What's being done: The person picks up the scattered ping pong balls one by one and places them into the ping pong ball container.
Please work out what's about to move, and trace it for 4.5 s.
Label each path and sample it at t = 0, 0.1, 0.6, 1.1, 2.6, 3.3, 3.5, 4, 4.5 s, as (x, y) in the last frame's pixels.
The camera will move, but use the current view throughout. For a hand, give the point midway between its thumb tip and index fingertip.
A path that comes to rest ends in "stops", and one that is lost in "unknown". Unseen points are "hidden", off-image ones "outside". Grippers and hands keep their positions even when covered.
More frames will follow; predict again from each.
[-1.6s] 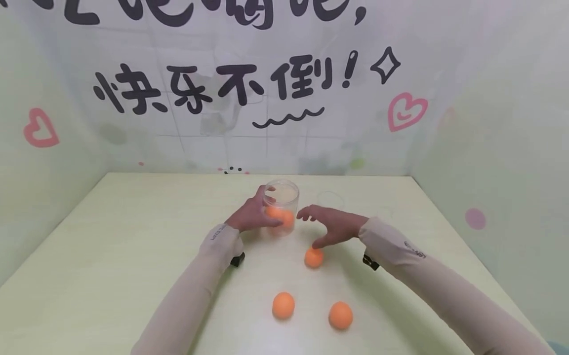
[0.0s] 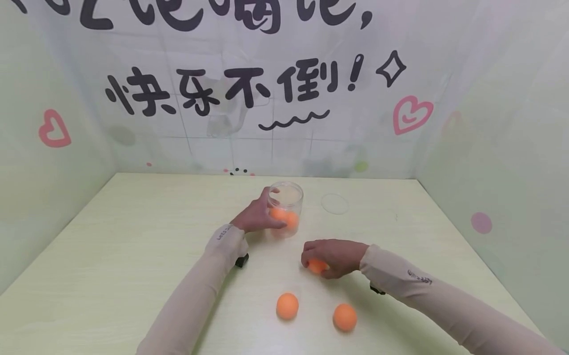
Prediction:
orange ping pong ball: (317, 265) (317, 265) (318, 259) (314, 233) (282, 186) (287, 203) stops
right hand: (306, 269) (306, 269) (307, 264) (302, 241) (272, 193) (269, 200) (269, 201) (294, 191) (314, 220)

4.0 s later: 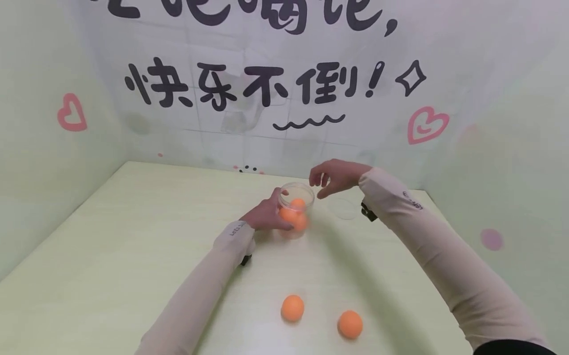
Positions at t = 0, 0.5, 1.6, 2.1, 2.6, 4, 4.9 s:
orange ping pong ball: (350, 324) (350, 324) (350, 324) (350, 324) (349, 321) (324, 220) (299, 186)
right hand: (308, 192) (326, 222) (337, 304) (338, 321) (336, 328) (311, 223) (287, 189)

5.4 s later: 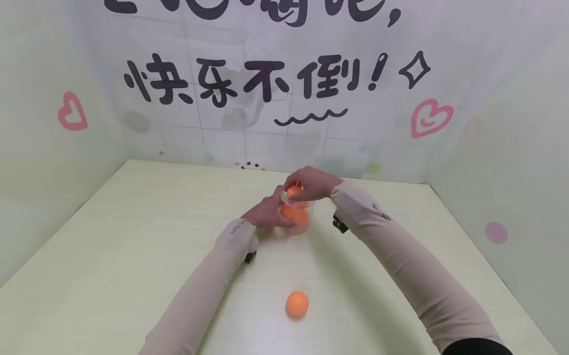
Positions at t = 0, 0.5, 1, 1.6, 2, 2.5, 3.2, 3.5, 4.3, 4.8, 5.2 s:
orange ping pong ball: (297, 305) (297, 305) (297, 305) (297, 305) (297, 305) (297, 305) (297, 305) (299, 306) (314, 271) (324, 241) (330, 215)
right hand: (281, 196) (282, 196) (291, 191) (319, 193) (322, 218) (304, 270) (285, 311) (288, 314) (306, 275) (314, 246) (319, 218)

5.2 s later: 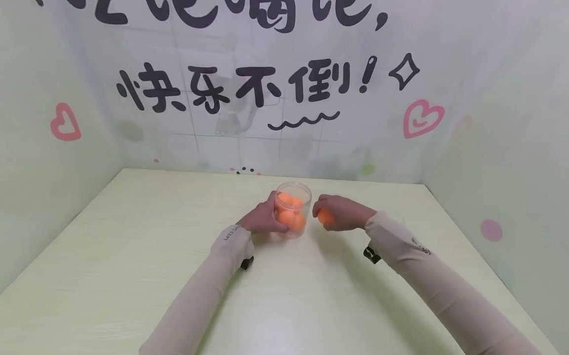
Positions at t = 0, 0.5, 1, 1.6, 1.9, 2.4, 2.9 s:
orange ping pong ball: (325, 217) (320, 189) (304, 185) (300, 191) (303, 209) stops
right hand: (313, 220) (308, 193) (292, 190) (288, 196) (288, 197) (289, 197) (301, 190)

